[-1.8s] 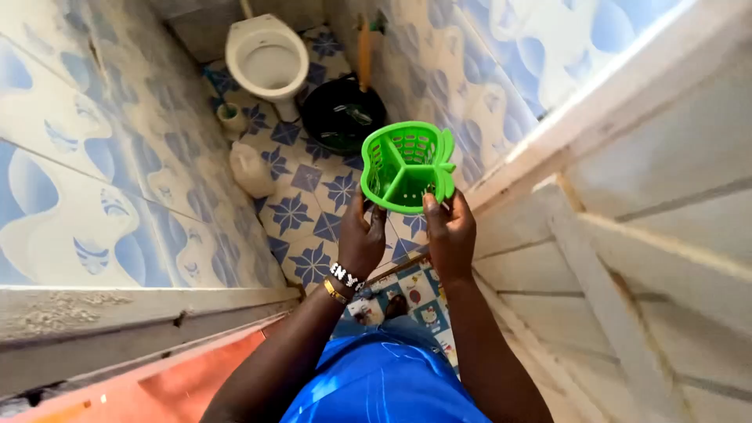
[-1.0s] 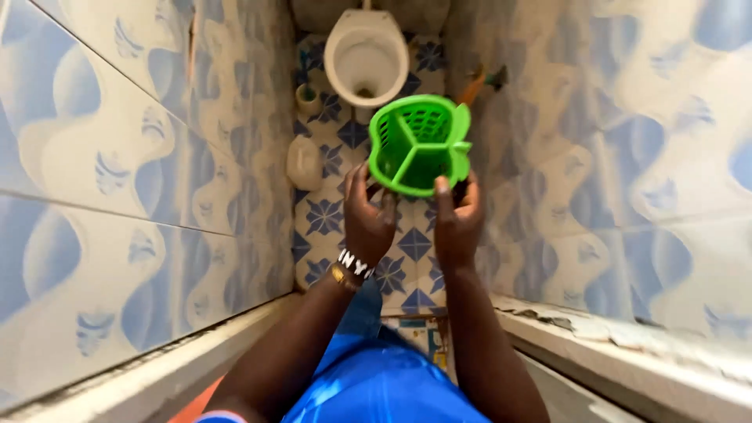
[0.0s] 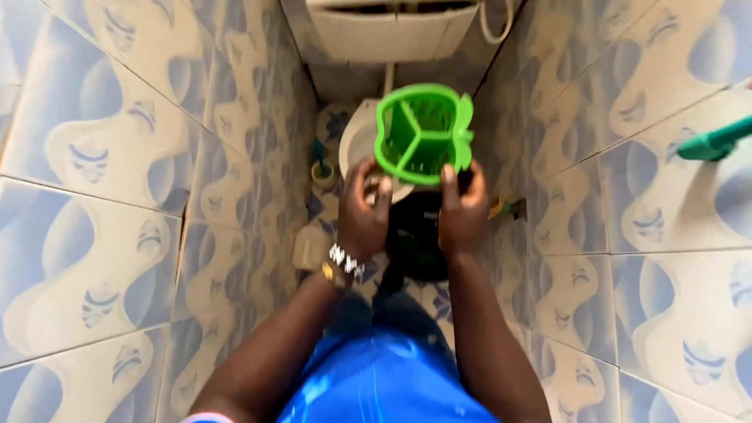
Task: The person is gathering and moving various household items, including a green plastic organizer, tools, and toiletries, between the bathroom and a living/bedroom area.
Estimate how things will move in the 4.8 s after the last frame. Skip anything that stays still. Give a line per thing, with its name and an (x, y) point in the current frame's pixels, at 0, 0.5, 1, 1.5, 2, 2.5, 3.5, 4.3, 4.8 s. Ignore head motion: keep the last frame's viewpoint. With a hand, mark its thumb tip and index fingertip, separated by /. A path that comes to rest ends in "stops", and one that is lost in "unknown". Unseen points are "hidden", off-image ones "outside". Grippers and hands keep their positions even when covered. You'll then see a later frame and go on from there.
green apple-shaped plastic organizer: (423, 135) (471, 37) outside outside outside outside outside outside hidden
left hand: (387, 178)/(377, 154) (428, 105)/(419, 80) outside outside outside outside outside (557, 159)/(602, 171) (535, 411)/outside
right hand: (449, 168)/(454, 158) (485, 94)/(496, 82) outside outside outside outside outside (556, 190)/(590, 197) outside

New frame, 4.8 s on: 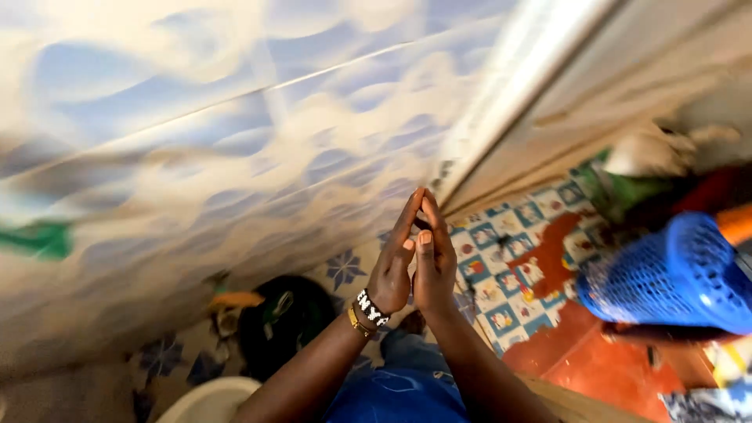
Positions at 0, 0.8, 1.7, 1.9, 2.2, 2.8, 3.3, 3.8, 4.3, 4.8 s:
left hand: (409, 240)/(415, 194) (682, 181)/(700, 174) outside outside outside outside outside outside outside outside
right hand: (425, 235)/(428, 199) (678, 205)/(683, 192) outside outside outside outside outside outside outside outside

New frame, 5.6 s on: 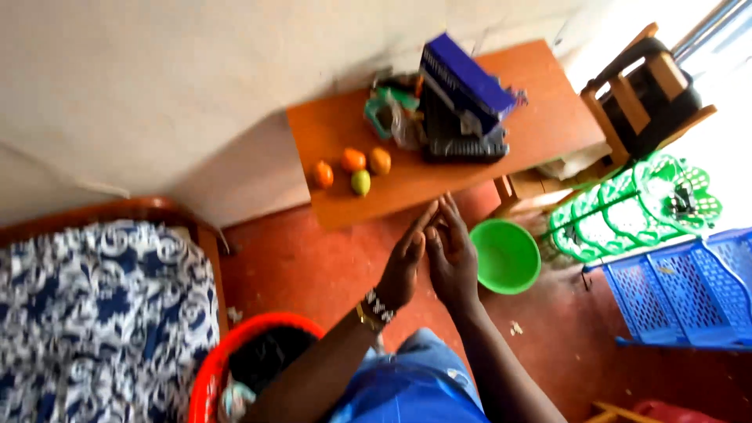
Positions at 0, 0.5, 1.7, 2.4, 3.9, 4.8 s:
green wide-tooth comb: hidden (397, 66) (393, 67) (379, 70) (368, 88) (370, 84)
small white toothpaste tube: hidden hidden hidden (404, 94) (379, 108) (382, 102)
red toothbrush: hidden hidden (385, 83) hidden (389, 105) (401, 93)
yellow and white toothbrush: hidden hidden (376, 82) hidden hidden (398, 100)
left hand: (418, 235)/(432, 204) (400, 130)/(413, 123) (391, 94)/(404, 100) (390, 105)/(398, 108) (392, 118)/(396, 118) (393, 112)/(398, 114)
right hand: (430, 230)/(441, 199) (412, 135)/(417, 118) (416, 101)/(414, 87) (415, 99)/(417, 95) (402, 118)/(402, 113) (416, 107)/(418, 101)

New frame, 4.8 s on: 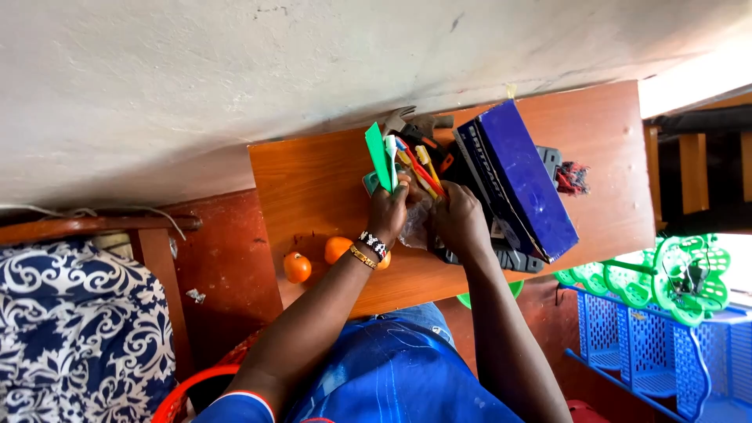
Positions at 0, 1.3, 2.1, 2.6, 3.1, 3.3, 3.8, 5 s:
green wide-tooth comb: (378, 157) (602, 365) outside outside outside outside outside outside
small white toothpaste tube: (391, 160) (613, 383) outside outside outside outside outside outside
red toothbrush: (421, 172) (616, 406) outside outside outside outside outside outside
orange-yellow toothbrush: (431, 172) (604, 407) outside outside outside outside outside outside
yellow and white toothbrush: (415, 174) (581, 413) outside outside outside outside outside outside
left hand: (404, 183)/(410, 182) (603, 413)/(601, 400) outside outside outside outside outside outside
right hand: (438, 200)/(443, 182) (597, 422)/(593, 405) outside outside outside outside outside outside

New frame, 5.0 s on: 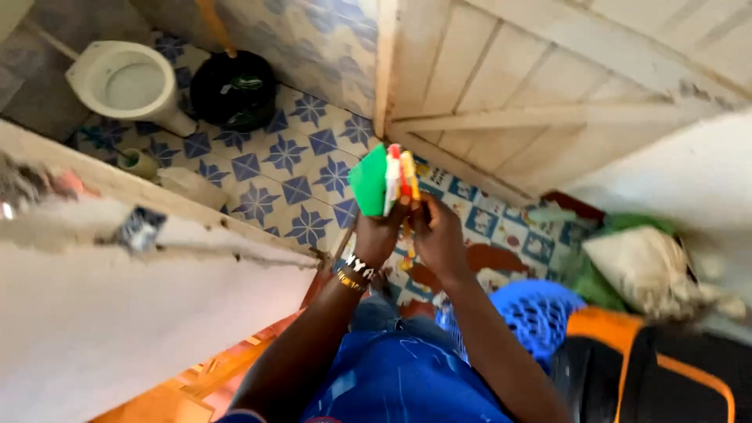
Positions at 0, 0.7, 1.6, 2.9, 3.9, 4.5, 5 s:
green wide-tooth comb: (369, 182) (290, 56) outside outside outside outside outside
small white toothpaste tube: (391, 183) (309, 46) outside outside outside outside outside
red toothbrush: (402, 179) (314, 46) outside outside outside outside outside
orange-yellow toothbrush: (412, 183) (326, 44) outside outside hidden outside outside
yellow and white toothbrush: (407, 229) (340, 70) outside outside outside outside outside
left hand: (406, 197)/(403, 184) (328, 46)/(324, 52) outside outside outside outside outside
right hand: (415, 203)/(412, 197) (338, 50)/(334, 52) outside outside outside outside outside

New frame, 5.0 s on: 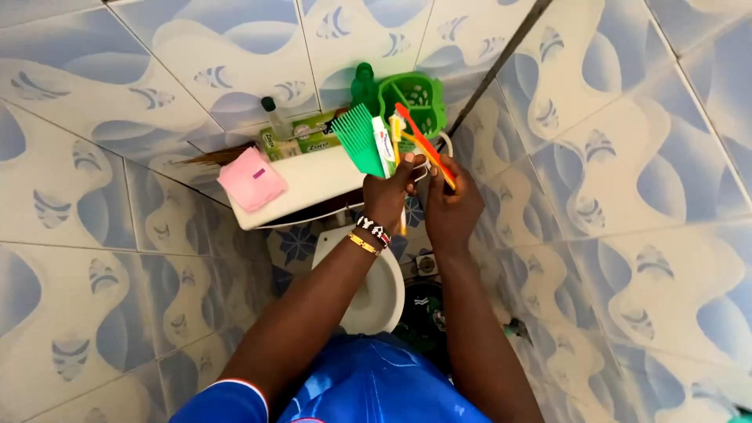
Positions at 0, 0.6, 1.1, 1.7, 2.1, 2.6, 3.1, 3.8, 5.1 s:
green wide-tooth comb: (358, 140) (352, 102) (340, 103) (353, 90) (360, 90) (361, 95) (357, 111) (396, 126) (363, 107)
small white toothpaste tube: (383, 145) (374, 105) (362, 107) (372, 93) (378, 93) (379, 98) (377, 114) (413, 136) (385, 110)
red toothbrush: (425, 143) (417, 94) (412, 89) (406, 99) (402, 105) (398, 111) stops
orange-yellow toothbrush: (429, 155) (409, 94) (403, 81) (413, 75) (412, 90) (400, 105) stops
yellow and white toothbrush: (398, 170) (388, 125) (376, 128) (384, 112) (391, 113) (391, 117) (390, 132) (423, 140) (410, 94)
left hand: (409, 155)/(415, 158) (399, 114)/(399, 117) (387, 115)/(388, 122) (394, 96)/(395, 100) (399, 97)/(402, 102) (399, 103)/(402, 108) (398, 120)/(403, 130) (427, 157)/(423, 160) (399, 119)/(410, 127)
right hand: (436, 167)/(445, 158) (421, 87)/(428, 82) (410, 74)/(417, 71) (421, 73)/(427, 68) (411, 71)/(416, 68) (431, 96)/(443, 89) (429, 109)/(443, 97) (417, 132)/(419, 134) (428, 106)/(431, 102)

